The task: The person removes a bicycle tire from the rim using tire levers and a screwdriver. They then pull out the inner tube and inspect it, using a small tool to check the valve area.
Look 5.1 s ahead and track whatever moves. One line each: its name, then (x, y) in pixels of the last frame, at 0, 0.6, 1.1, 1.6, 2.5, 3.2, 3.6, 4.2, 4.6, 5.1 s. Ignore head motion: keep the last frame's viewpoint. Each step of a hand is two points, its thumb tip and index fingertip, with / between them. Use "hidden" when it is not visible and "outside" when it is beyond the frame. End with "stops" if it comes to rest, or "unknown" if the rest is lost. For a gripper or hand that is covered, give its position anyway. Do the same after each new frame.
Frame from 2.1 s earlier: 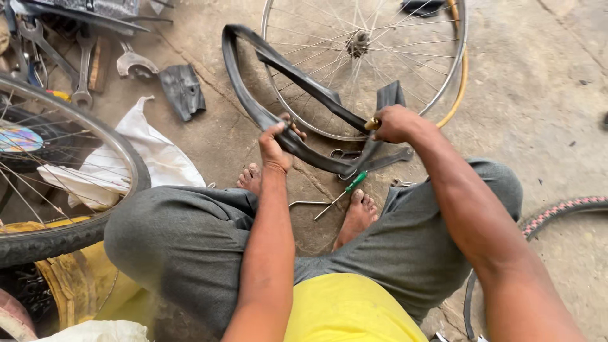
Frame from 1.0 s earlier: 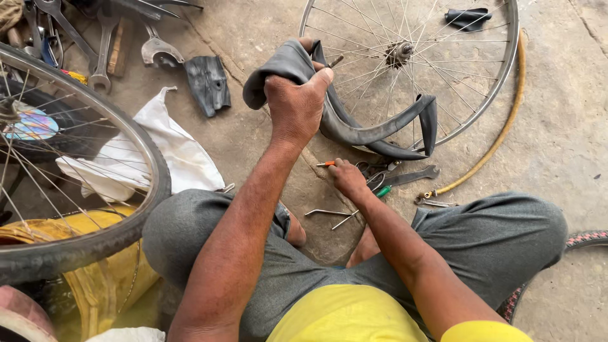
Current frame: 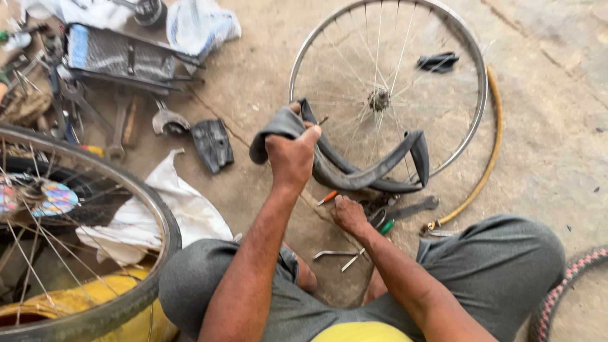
black rubber inner tube: (330, 174) (330, 167) (333, 171) (330, 173) (354, 191) (358, 188) (356, 190) (358, 192) (357, 190) (358, 187)
small orange-handled valve tool: (328, 198) (328, 198) (324, 200) (324, 204) (425, 188) hidden hidden hidden hidden (403, 143)
left hand: (316, 127)/(302, 110) (318, 123)/(301, 102) (319, 126)/(302, 105) (320, 129)/(302, 107) (347, 155)/(328, 116) (362, 159)/(356, 148) (357, 163)/(352, 151) (360, 162)/(355, 150) (360, 159)/(354, 148) (363, 156)/(355, 144)
right hand: (332, 204)/(335, 198) (332, 204)/(333, 202) (320, 190)/(319, 189) (324, 201)/(322, 196) (441, 179)/(431, 178) (408, 154)/(405, 149) (392, 159)/(398, 149) (381, 164)/(384, 145) (388, 150)/(387, 143) (380, 150)/(377, 133)

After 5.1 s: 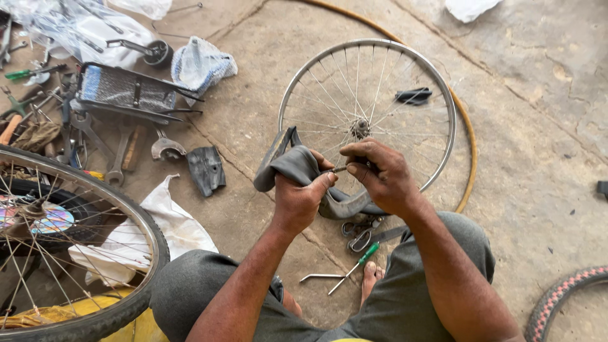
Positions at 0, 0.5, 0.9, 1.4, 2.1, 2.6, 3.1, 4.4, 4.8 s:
small orange-handled valve tool: (369, 163) (376, 150) (382, 147) (377, 139) (366, 140) (366, 141) (372, 136) (371, 137) (366, 138)
left hand: (333, 175)/(325, 164) (312, 158)/(296, 137) (314, 161)/(304, 142) (323, 166)/(313, 147) (325, 166)/(315, 149) (325, 166)/(316, 149) (330, 161)/(322, 144) stops
right hand: (348, 169)/(344, 154) (370, 151)/(363, 117) (375, 150)/(367, 143) (381, 142)/(388, 118) (372, 146)/(376, 123) (369, 145)/(374, 124) (369, 136)/(377, 109) (366, 133)/(371, 105) (367, 143)/(367, 115)

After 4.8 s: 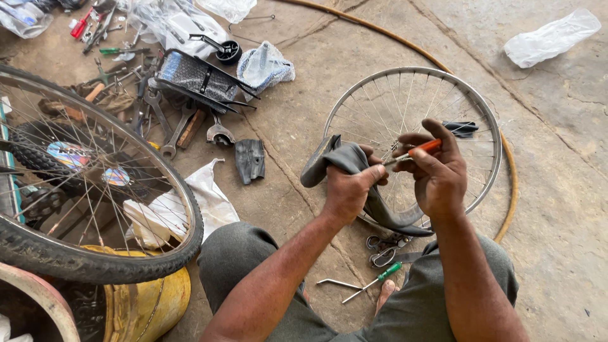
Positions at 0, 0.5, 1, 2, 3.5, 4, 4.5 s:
black rubber inner tube: (374, 204) (376, 207) (372, 203) (364, 202) (368, 197) (370, 200) (363, 208)
small orange-handled valve tool: (419, 150) (419, 152) (416, 155) (388, 216) hidden hidden hidden
yellow air hose with brass nozzle: (505, 144) (505, 144) (505, 144) (505, 144) (545, 188) (486, 112) (442, 89)
left hand: (382, 167)/(374, 152) (378, 168)/(371, 152) (377, 171)/(371, 157) (386, 222)/(386, 215) (368, 167)/(360, 157) (371, 159)/(366, 150) (368, 160)/(360, 149)
right hand: (420, 155)/(424, 129) (422, 143)/(424, 126) (414, 152)/(421, 132) (405, 217)/(400, 223) (476, 249)/(480, 245) (561, 110)/(564, 99) (487, 130)/(496, 119)

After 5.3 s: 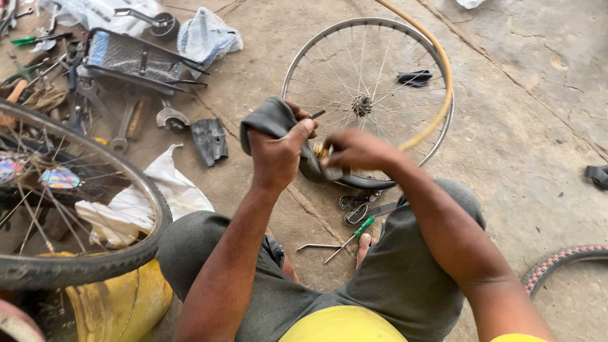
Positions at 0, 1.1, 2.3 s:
black rubber inner tube: (307, 161) (303, 188) (304, 168)
yellow air hose with brass nozzle: (447, 85) (452, 86) (398, 9)
left hand: (309, 119)/(302, 111) (300, 128)/(295, 123) (313, 105)/(307, 103)
right hand: (327, 165)/(328, 159) (317, 135)/(325, 141) outside

